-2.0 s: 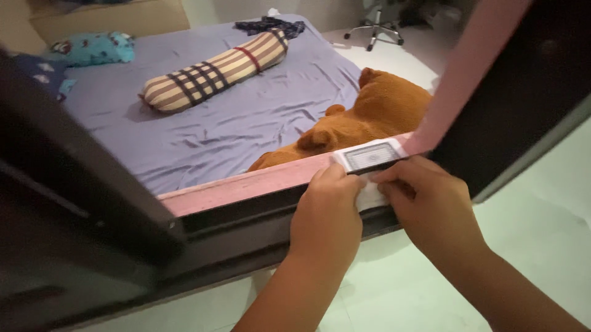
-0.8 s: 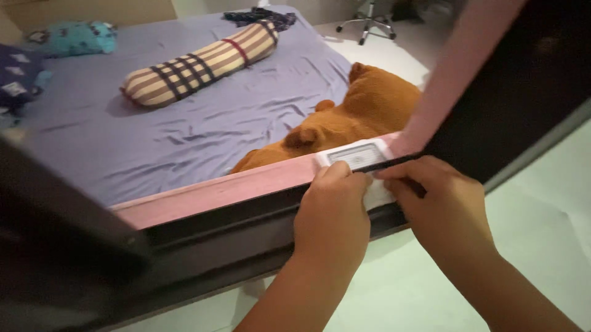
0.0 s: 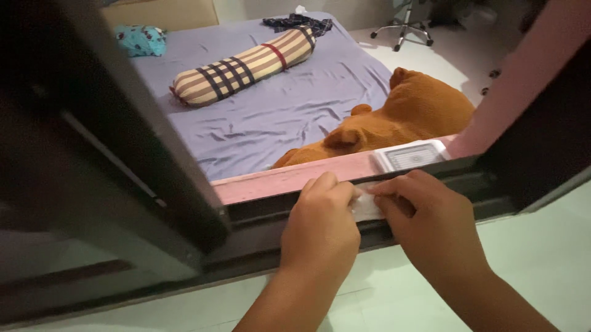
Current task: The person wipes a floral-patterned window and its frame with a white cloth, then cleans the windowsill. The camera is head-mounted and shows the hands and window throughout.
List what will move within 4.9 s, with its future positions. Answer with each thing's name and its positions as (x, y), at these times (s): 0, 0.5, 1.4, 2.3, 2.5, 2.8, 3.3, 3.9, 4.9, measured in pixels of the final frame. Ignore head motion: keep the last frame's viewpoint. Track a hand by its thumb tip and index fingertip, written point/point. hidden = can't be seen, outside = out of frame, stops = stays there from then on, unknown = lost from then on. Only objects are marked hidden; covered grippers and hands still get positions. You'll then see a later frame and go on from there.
white cloth: (366, 205) (332, 209) (415, 198) (341, 210) (334, 209) (327, 214) (394, 216) (409, 206) (350, 205)
left hand: (344, 209)/(359, 204) (313, 213)/(320, 204) (394, 213)/(399, 194) (322, 217)/(329, 203) (320, 221)/(320, 205) (316, 233)/(312, 208) (372, 231)/(381, 206) (384, 222)/(392, 200) (323, 215)/(331, 196)
right hand: (381, 204)/(377, 197) (346, 209)/(339, 200) (438, 197)/(421, 186) (361, 207)/(349, 199) (352, 205)/(340, 198) (341, 212)/(330, 204) (410, 217)/(393, 204) (427, 204)/(416, 198) (365, 204)/(351, 197)

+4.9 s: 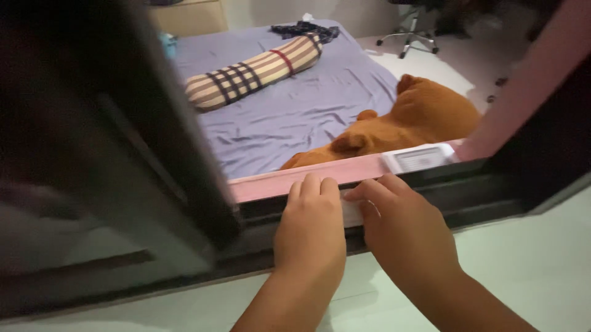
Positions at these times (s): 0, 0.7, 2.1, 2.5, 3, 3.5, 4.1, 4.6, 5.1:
white cloth: (351, 212) (412, 212) (367, 220) (412, 208) (348, 218) (328, 252) (341, 251) (440, 232) (293, 253)
left hand: (324, 221)/(333, 202) (385, 219)/(393, 196) (344, 232)/(355, 206) (396, 219)/(402, 198) (334, 225)/(337, 211) (297, 244)/(305, 241) (328, 264)/(333, 243) (426, 238)/(415, 229) (280, 270)/(277, 258)
right hand: (366, 211)/(352, 204) (431, 209)/(421, 204) (382, 219)/(374, 216) (429, 205)/(417, 199) (366, 215)/(360, 213) (335, 242)/(327, 243) (362, 250)/(353, 240) (460, 237)/(448, 226) (309, 259)/(303, 257)

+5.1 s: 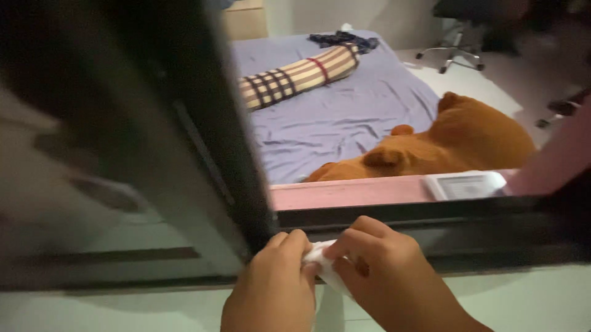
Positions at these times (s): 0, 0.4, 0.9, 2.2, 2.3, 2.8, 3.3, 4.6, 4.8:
white cloth: (322, 259) (320, 259) (497, 242) (368, 254) (403, 251) (498, 236) (459, 212) (441, 212) (477, 201)
left hand: (308, 274)/(305, 262) (309, 275)/(309, 265) (467, 256)/(471, 251) (348, 255)/(350, 257) (383, 256)/(383, 258) (474, 228)/(486, 227) (440, 223)/(446, 214) (421, 221)/(421, 221) (456, 218)/(452, 220)
right hand: (338, 267)/(332, 264) (343, 265)/(337, 265) (499, 264)/(487, 255) (382, 265)/(369, 257) (417, 264)/(407, 256) (521, 242)/(502, 223) (474, 222)/(460, 207) (447, 223)/(437, 217) (466, 236)/(465, 216)

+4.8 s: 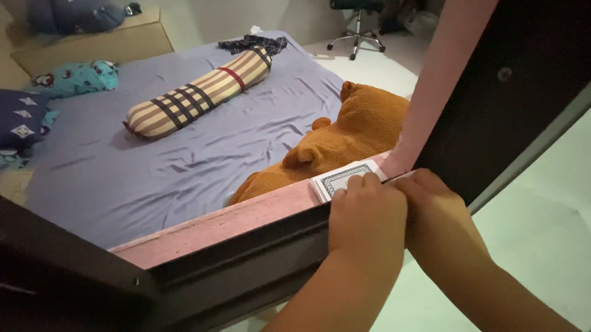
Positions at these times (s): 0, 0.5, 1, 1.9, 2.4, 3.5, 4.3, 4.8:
white cloth: (397, 182) (348, 207) (282, 260) (405, 185) (319, 215) (407, 204) (278, 247) (383, 211)
left hand: (383, 201)/(380, 203) (334, 219)/(334, 220) (257, 245)/(257, 243) (388, 200)/(388, 201) (307, 218)/(309, 217) (371, 240)/(392, 230) (256, 292)/(266, 297) (362, 254)/(370, 248)
right hand: (392, 218)/(388, 199) (348, 223)/(346, 217) (270, 260)/(267, 247) (409, 199)/(402, 194) (337, 217)/(328, 211) (420, 238)/(404, 231) (291, 286)/(297, 281) (383, 250)/(389, 249)

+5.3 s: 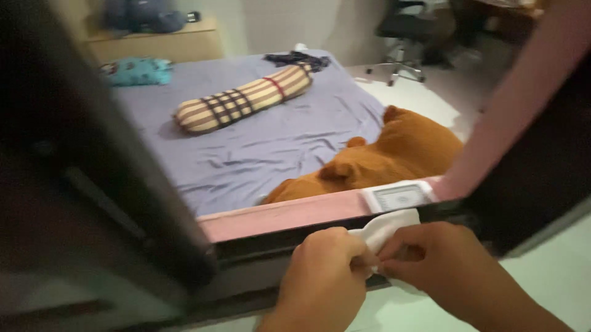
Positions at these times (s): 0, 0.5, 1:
white cloth: (383, 235) (327, 239) (416, 229)
left hand: (361, 274)/(369, 270) (309, 275)/(317, 273) (396, 261)/(402, 263)
right hand: (387, 273)/(387, 274) (332, 276)/(340, 278) (414, 266)/(409, 262)

